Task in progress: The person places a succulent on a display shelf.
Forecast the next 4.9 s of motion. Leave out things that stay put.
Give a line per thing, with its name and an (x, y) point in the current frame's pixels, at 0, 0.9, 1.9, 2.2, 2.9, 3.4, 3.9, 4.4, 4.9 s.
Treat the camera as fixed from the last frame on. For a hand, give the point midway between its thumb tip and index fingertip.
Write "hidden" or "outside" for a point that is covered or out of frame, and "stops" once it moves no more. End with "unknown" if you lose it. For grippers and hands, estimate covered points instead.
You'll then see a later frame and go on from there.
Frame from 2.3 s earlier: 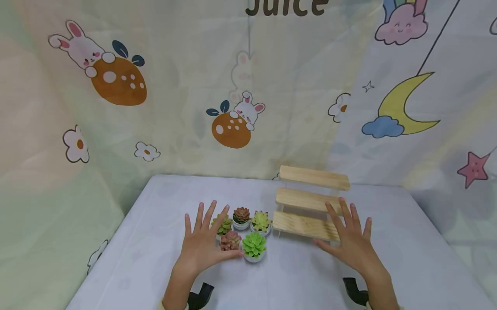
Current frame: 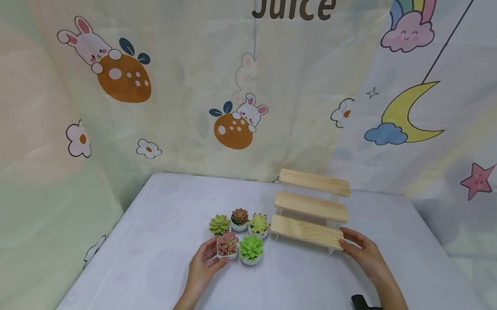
pink succulent in square white pot: (227, 245) (227, 249) (226, 248) (233, 247) (257, 234) (278, 219) (294, 200) (303, 184) (312, 175)
left hand: (224, 249) (225, 253) (223, 251) (228, 249) (253, 237) (273, 224) (288, 203) (297, 188) (307, 178)

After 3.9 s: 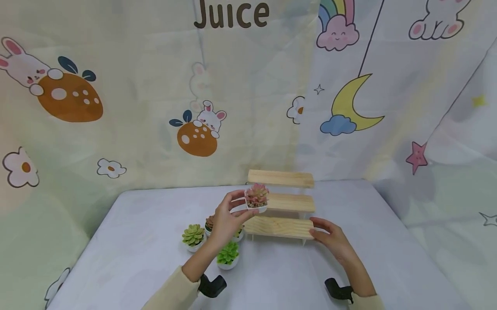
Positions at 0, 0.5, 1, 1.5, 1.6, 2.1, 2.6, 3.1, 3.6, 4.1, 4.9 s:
pink succulent in square white pot: (257, 197) (265, 181) (273, 171) (276, 166) stops
left hand: (253, 201) (261, 186) (270, 175) (274, 169) (274, 168) (275, 168) (271, 169) (255, 173) (238, 182) (216, 193) (190, 219)

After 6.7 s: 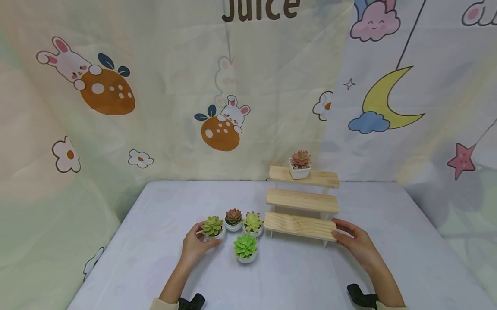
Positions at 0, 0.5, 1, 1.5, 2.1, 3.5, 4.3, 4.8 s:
olive green succulent in round white pot: (214, 228) (215, 222) (225, 213) (245, 205) (269, 200) (310, 195) (320, 193) (319, 194)
left hand: (214, 233) (216, 227) (226, 217) (245, 209) (269, 204) (312, 198) (322, 198) (320, 197)

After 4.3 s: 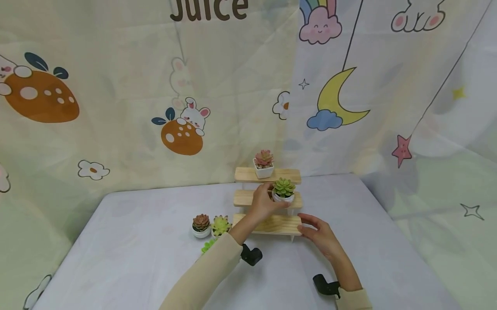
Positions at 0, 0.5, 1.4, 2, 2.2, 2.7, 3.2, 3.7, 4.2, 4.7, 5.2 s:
left hand: (286, 194) (284, 194) (263, 197) (254, 202) (247, 204) (229, 216) (213, 231) (210, 246) (215, 253) stops

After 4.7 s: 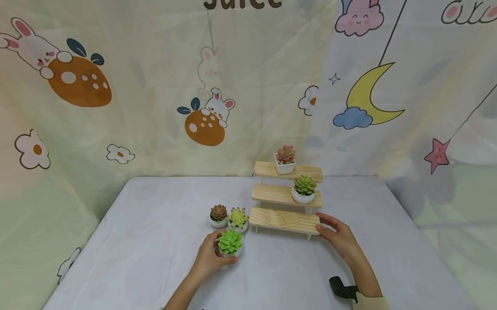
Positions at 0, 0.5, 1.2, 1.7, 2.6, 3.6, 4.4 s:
bright green succulent in round white pot: (230, 245) (230, 244) (242, 229) (250, 212) (266, 191) (274, 187) (274, 186)
left hand: (234, 247) (234, 246) (245, 232) (255, 214) (270, 194) (278, 188) (275, 187)

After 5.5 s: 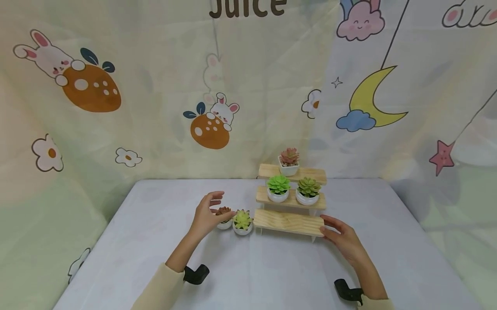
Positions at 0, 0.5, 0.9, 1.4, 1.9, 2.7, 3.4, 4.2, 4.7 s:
reddish brown succulent in round white pot: (224, 218) (224, 218) (223, 218) (223, 218) (217, 214) (228, 208) (265, 215) (296, 219) (306, 219)
left hand: (230, 204) (221, 216) (223, 219) (224, 221) (219, 217) (229, 212) (267, 217) (298, 222) (307, 222)

